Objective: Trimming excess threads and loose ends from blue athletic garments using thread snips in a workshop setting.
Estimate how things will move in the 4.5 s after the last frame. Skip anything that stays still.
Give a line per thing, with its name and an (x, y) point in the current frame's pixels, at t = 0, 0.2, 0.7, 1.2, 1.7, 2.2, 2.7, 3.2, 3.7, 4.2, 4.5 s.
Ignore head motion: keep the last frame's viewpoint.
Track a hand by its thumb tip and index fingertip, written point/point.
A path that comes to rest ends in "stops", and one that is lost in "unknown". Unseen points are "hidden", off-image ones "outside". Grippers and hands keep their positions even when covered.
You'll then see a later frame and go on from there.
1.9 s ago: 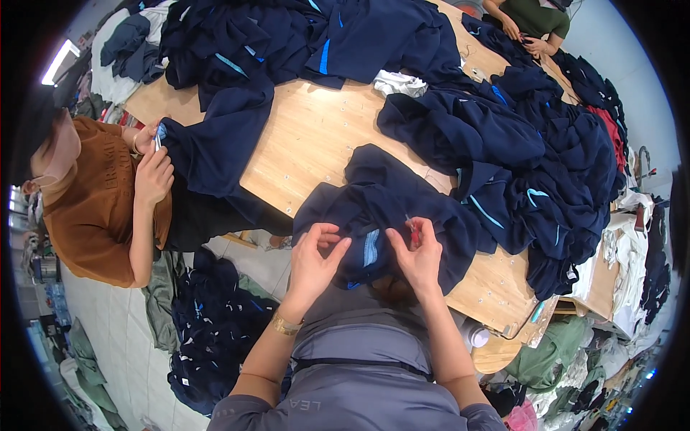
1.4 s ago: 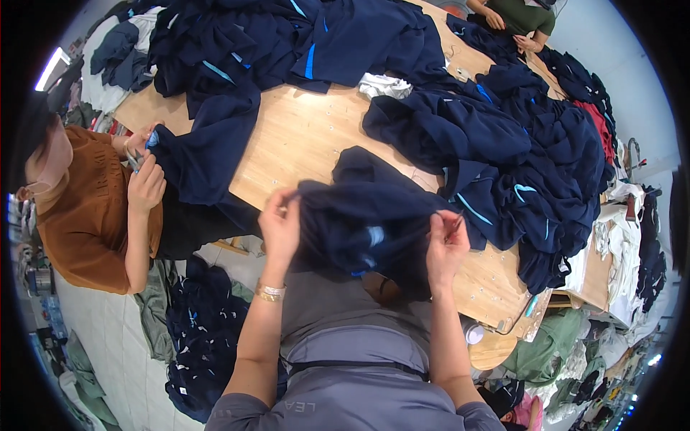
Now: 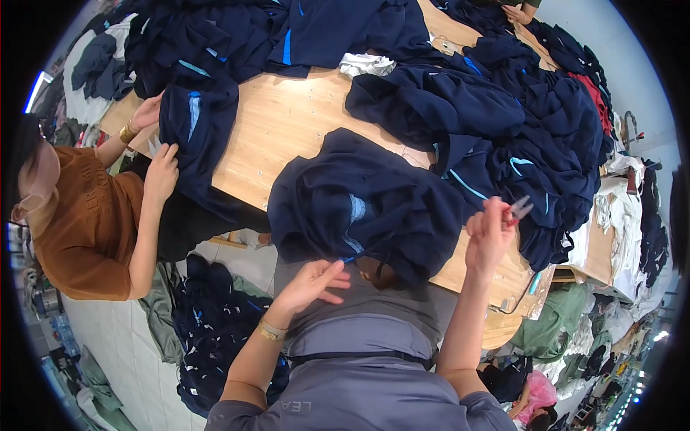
red-handled thread snips: (515, 212) (474, 211) (402, 226) (410, 222) (414, 222) (365, 267) (351, 235) (433, 191) (398, 190) (405, 198) (395, 198)
left hand: (342, 266)/(344, 276) (335, 248)/(344, 254) (292, 225)/(320, 210) (289, 222)/(326, 208) (289, 228)/(319, 212) (312, 230)/(321, 226) (291, 235)/(313, 230) (318, 263)/(314, 249) (309, 251)/(274, 230) (352, 188)/(350, 182) (325, 194)/(331, 198)
right hand: (497, 201)/(489, 207) (445, 205)/(443, 203) (377, 228)/(382, 232) (387, 222)/(392, 229) (394, 222)/(401, 228) (352, 268)/(357, 262) (333, 240)/(331, 224) (411, 188)/(405, 197) (379, 190)/(380, 195) (378, 204)/(383, 200) (369, 206)/(376, 205)

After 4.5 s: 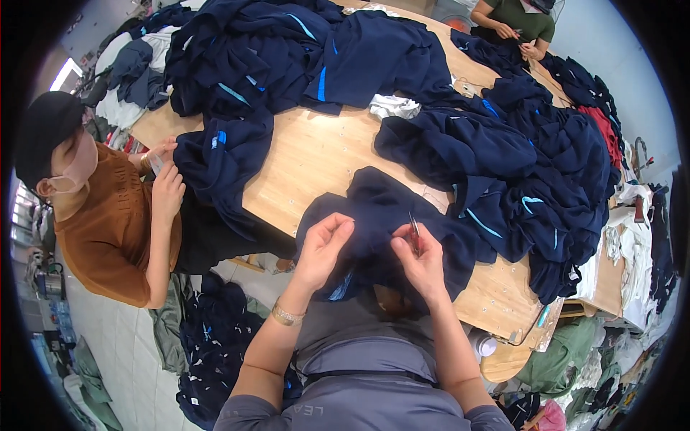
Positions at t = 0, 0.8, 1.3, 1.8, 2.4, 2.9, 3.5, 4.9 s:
navy athletic garment with blue trim: (379, 237) (384, 230) (379, 232) (374, 238) (376, 239) (389, 207) (389, 234) (365, 242)
red-handled thread snips: (415, 234) (386, 260) (406, 220) (430, 250) (473, 245) (528, 266) (432, 183) (393, 218)
left hand: (353, 227)/(358, 231) (350, 236)/(356, 238) (363, 244)/(360, 235) (313, 231)/(318, 212) (328, 249)/(325, 235) (263, 261)/(253, 257) (375, 182)/(360, 181) (336, 266)/(330, 261)
right hand: (392, 240)/(397, 239) (371, 270)/(396, 264) (381, 240)/(399, 237) (393, 261)/(417, 263) (454, 249)/(469, 248) (492, 267)/(512, 271) (414, 187)/(431, 197) (367, 218)/(385, 218)

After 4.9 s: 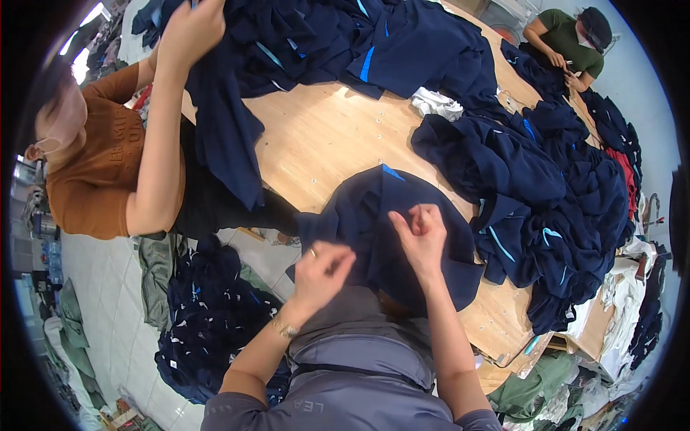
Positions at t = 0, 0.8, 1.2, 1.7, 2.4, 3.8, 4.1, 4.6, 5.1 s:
navy athletic garment with blue trim: (386, 239) (397, 244) (391, 242) (386, 240) (388, 246) (405, 245) (407, 248) (408, 247) (413, 249)
red-handled thread snips: (419, 221) (487, 241) (478, 239) (476, 244) (501, 248) (462, 252) (439, 249) (432, 250) (416, 254)
left hand: (352, 258)/(346, 253) (392, 245)/(404, 213) (337, 211)/(333, 214) (395, 262)/(389, 255) (433, 230)/(426, 228) (384, 205)/(386, 213) (406, 236)/(391, 216) (401, 228)/(398, 225) (407, 234)/(404, 223)
right hand: (393, 215)/(411, 219) (454, 233)/(469, 252) (453, 227)/(463, 245) (451, 233)/(463, 250) (473, 240)/(484, 252) (445, 239)/(458, 250) (428, 251)/(442, 253) (423, 253)/(433, 258) (411, 262)/(434, 260)

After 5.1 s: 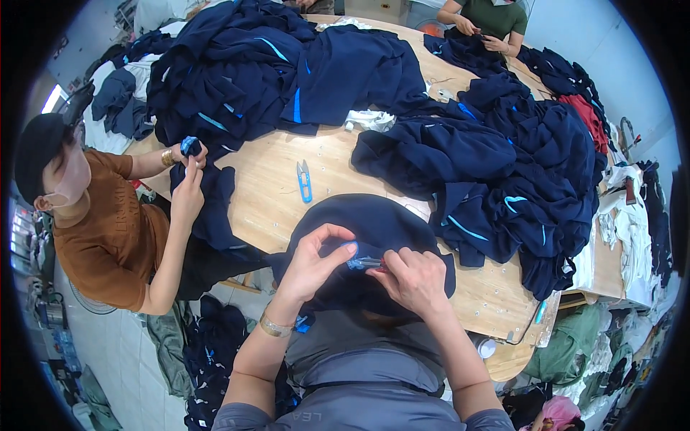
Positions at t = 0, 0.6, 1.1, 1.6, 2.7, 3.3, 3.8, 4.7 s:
navy athletic garment with blue trim: (367, 259) (365, 256) (363, 255) (363, 255) (364, 269) (354, 263) (331, 268) (326, 260)
red-handled thread snips: (374, 263) (378, 263) (377, 262) (380, 261) (453, 229) (455, 262) (422, 243) (404, 219)
left hand: (356, 248)/(353, 239) (359, 252)/(357, 243) (358, 248)/(356, 239) (360, 250)/(359, 239) (308, 240)/(300, 232) (427, 298)/(415, 267) (271, 258)/(254, 239) (388, 264)/(361, 245)
right hand: (372, 271)/(392, 264) (378, 273)/(395, 264) (376, 271)/(393, 261) (377, 271)/(395, 261) (439, 234)/(452, 237) (434, 266)/(446, 266) (405, 244)/(418, 242) (381, 220)/(399, 217)

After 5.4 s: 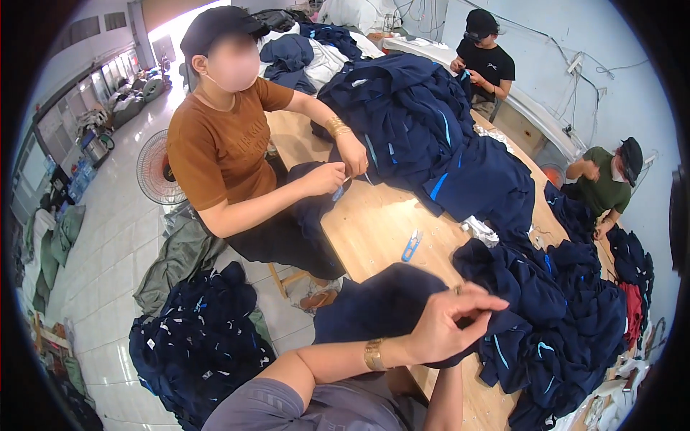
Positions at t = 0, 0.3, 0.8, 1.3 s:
navy athletic garment with blue trim: (394, 312) (441, 297) (412, 329) (409, 330)
red-handled thread snips: (531, 315) (570, 310) (474, 338) (475, 338)
left hand: (485, 317)/(499, 306) (389, 235)/(407, 235) (372, 295)/(378, 278) (389, 352)/(384, 343)
right hand: (457, 300)/(468, 302) (547, 302)/(560, 308) (458, 343)/(462, 343) (467, 332)/(463, 339)

